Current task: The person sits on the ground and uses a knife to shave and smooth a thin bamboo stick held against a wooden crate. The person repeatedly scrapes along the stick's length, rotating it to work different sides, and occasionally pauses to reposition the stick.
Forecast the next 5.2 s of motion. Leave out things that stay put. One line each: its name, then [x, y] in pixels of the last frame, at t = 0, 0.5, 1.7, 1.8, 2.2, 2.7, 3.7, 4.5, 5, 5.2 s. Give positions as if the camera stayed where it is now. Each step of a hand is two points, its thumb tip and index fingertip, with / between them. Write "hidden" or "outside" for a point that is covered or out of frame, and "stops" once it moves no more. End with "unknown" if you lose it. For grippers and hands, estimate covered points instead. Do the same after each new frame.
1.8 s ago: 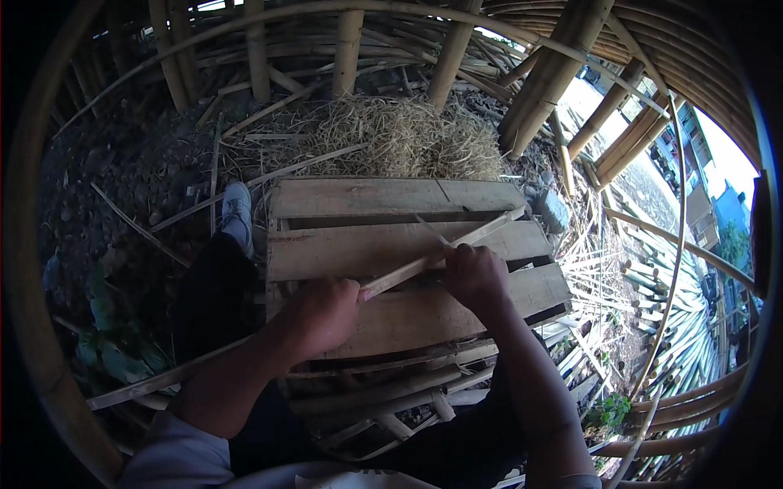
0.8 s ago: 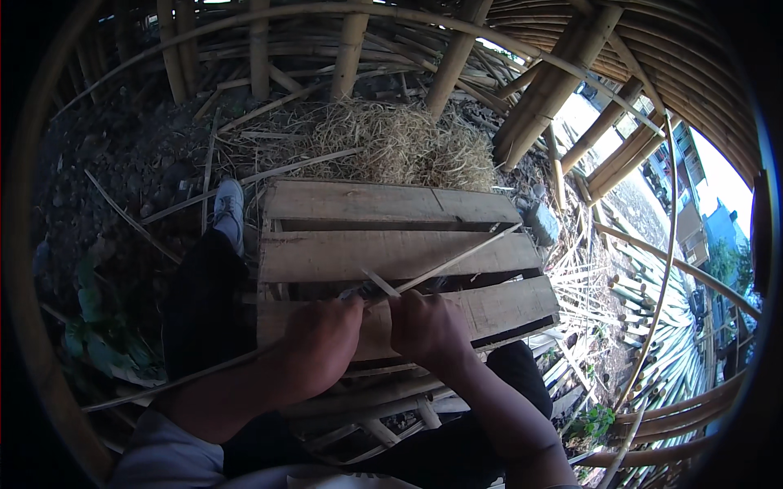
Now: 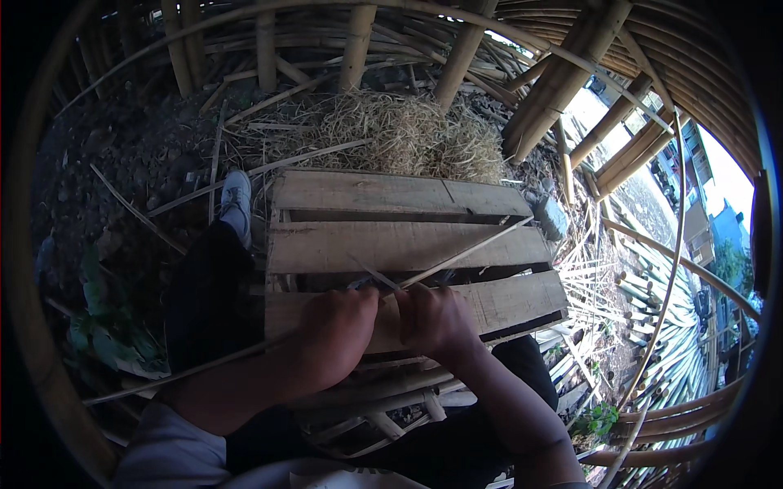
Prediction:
thin flat bamboo stick: [387, 292] [388, 289] [391, 296] [392, 294] [386, 295] [389, 295] [382, 286] [376, 270] stops
knife with pink handle: [399, 290] [404, 285] [403, 288] [405, 286] [396, 291] [405, 287] [468, 246] [436, 257] [451, 246] [419, 269]
left hand: [365, 308]/[362, 309] [377, 299]/[364, 306] [374, 306]/[368, 306] [376, 305]/[369, 306] [379, 305]/[364, 307] [371, 305]/[362, 307] [372, 289]/[351, 308] [361, 276]/[344, 295] stops
right hand: [400, 295]/[413, 310] [407, 291]/[415, 290] [401, 291]/[416, 302] [408, 289]/[422, 299] [402, 292]/[414, 302] [418, 285]/[429, 298] [460, 254]/[468, 272] [429, 265]/[439, 281] [446, 255]/[454, 267] [434, 262]/[442, 272]

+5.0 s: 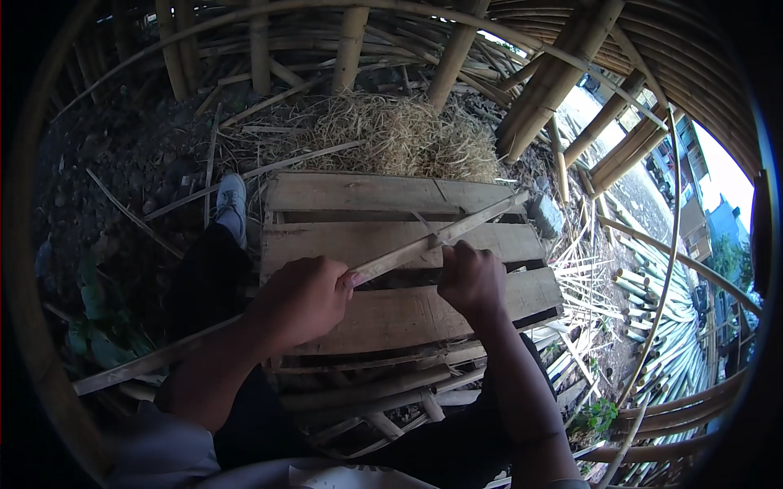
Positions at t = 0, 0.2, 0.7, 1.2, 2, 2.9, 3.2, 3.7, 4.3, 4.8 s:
thin flat bamboo stick: [368, 270] [368, 269] [371, 272] [377, 269] [366, 277] [363, 275] stops
knife with pink handle: [443, 244] [411, 268] [432, 250] [457, 235] [451, 238] [475, 232] [448, 247] [417, 261] [445, 249] [448, 245]
left hand: [353, 279]/[340, 295] [353, 277]/[338, 294] [356, 279]/[345, 296] [359, 277]/[343, 297] [354, 283]/[335, 304] [348, 283]/[328, 304] [348, 282]/[327, 303] stops
right hand: [438, 254]/[446, 266] [426, 261]/[434, 270] [430, 260]/[441, 271] [444, 248]/[453, 253] [444, 245]/[454, 252] [462, 245]/[468, 254] [445, 254]/[454, 261] [429, 265]/[439, 272] [442, 258]/[452, 264] [453, 256]/[462, 269]

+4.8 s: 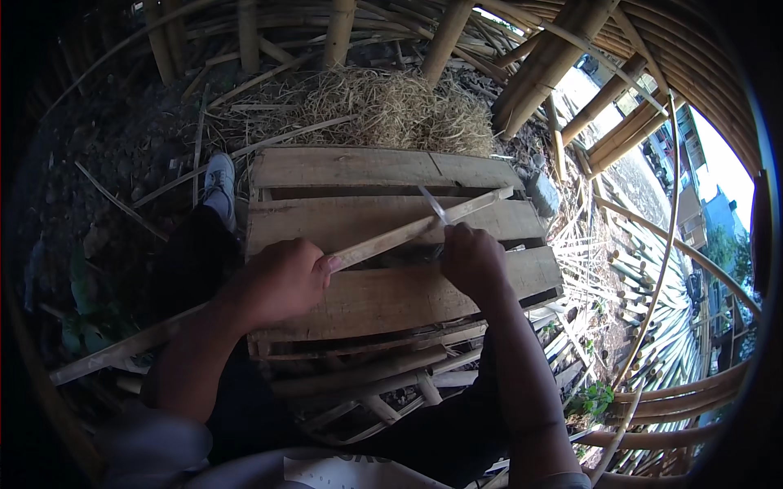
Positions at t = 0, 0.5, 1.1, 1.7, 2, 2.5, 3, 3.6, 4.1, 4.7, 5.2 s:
thin flat bamboo stick: [349, 257] [312, 208] [326, 219] [328, 229] [336, 224] [346, 209] [397, 190] [486, 132] [491, 131] [504, 159] [487, 190]
knife with pink handle: [444, 221] [447, 238] [517, 223] [496, 213] [541, 211] [510, 189] [490, 204] [513, 195] [527, 174] [521, 193] [496, 205]
left hand: [337, 261]/[313, 288] [301, 213]/[286, 248] [313, 225]/[297, 257] [314, 235]/[298, 264] [318, 232]/[303, 261] [331, 224]/[314, 235] [361, 207]/[372, 180] [363, 230]/[374, 187] [416, 290]/[429, 240] [429, 334]/[432, 267] [380, 261]/[366, 248]
right hand: [450, 232]/[459, 247] [468, 275]/[451, 229] [524, 259]/[515, 214] [508, 240]/[496, 207] [536, 229]/[535, 199] [486, 198]/[506, 192] [496, 206]/[500, 209] [506, 206]/[507, 213] [503, 182]/[508, 197] [475, 183]/[496, 206] [454, 199]/[474, 229]

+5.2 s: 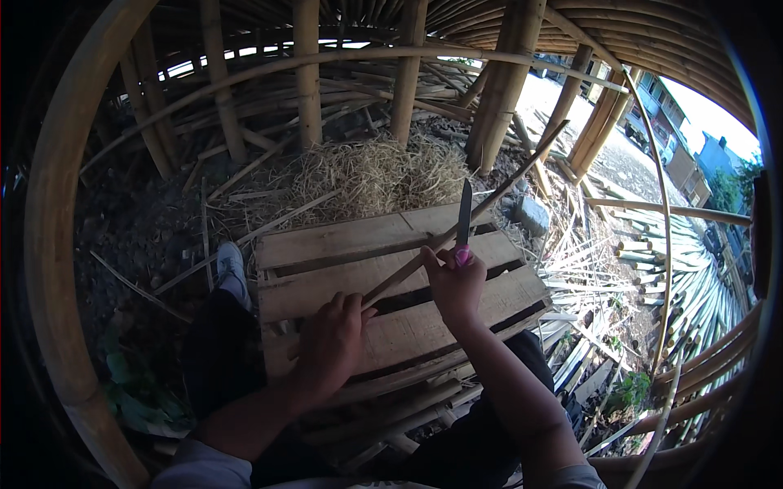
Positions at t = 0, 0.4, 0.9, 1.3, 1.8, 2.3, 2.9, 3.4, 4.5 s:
thin flat bamboo stick: [448, 235] [420, 285] [409, 285] [429, 280] [429, 281] [429, 285] [431, 287] [436, 289] [433, 297]
knife with pink handle: [461, 244] [447, 280] [420, 276] [467, 254] [476, 254] [454, 268] [481, 268] stops
left hand: [368, 313]/[355, 305] [325, 308]/[314, 308] [357, 321]/[338, 327] [360, 326]/[353, 320] [366, 329]/[366, 316] [369, 329]/[363, 318] [367, 330]/[359, 325] [370, 341]/[361, 328] [371, 343]/[358, 339]
right hand: [425, 249]/[447, 270] [438, 281]/[448, 281] [420, 275]/[425, 274] [470, 254]/[471, 256] [470, 251]/[482, 266] [454, 260]/[466, 279] [477, 264]/[488, 283] stops

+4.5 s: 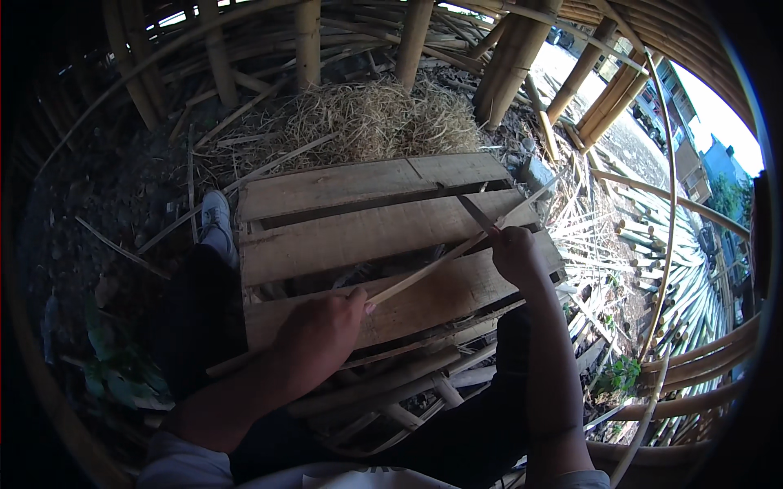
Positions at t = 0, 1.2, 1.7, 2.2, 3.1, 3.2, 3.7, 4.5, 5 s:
knife with pink handle: [492, 230] [490, 235] [489, 232] [487, 230] [481, 235] [483, 234] [445, 249] [434, 267] [509, 231]
left hand: [370, 309]/[355, 302] [378, 309]/[374, 288] [377, 306]/[375, 281] [377, 304]/[372, 293] [378, 304]/[375, 291] [377, 305]/[374, 292] [376, 306]/[372, 292] [379, 308]/[375, 285] [375, 290]/[364, 292]
right hand: [493, 227]/[498, 248] [487, 232]/[497, 251] [488, 229]/[496, 250] [489, 224]/[494, 247] [471, 239]/[483, 258] [465, 241]/[477, 262] [444, 250]/[454, 271] [445, 262]/[459, 284] [498, 247]/[498, 249]

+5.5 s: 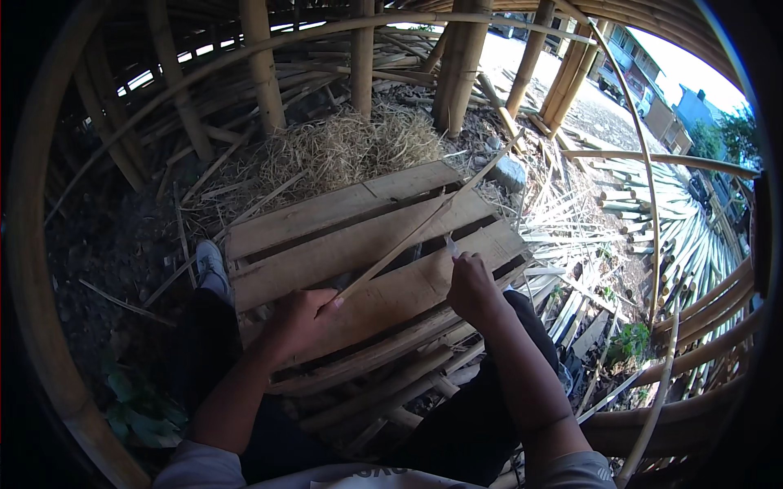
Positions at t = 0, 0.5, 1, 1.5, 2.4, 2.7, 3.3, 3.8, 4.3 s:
thin flat bamboo stick: [415, 233] [422, 240] [445, 241] [477, 275] [470, 277] stops
knife with pink handle: [455, 256] [441, 249] [448, 254] stops
black smartphone: hidden hidden [524, 396] [525, 388] [581, 378] [584, 377] [554, 385] [542, 392] hidden
left hand: [339, 300]/[329, 308] [335, 302]/[330, 303] [332, 314]/[338, 298] [353, 337]/[363, 322] stops
right hand: [458, 279]/[459, 276] [453, 259]/[454, 242] [563, 362]/[565, 368] [509, 392]/[534, 393] [596, 384]/[579, 350] [600, 387]/[579, 346] [549, 376]/[558, 377] [527, 392]/[552, 394] [518, 377]/[532, 389]

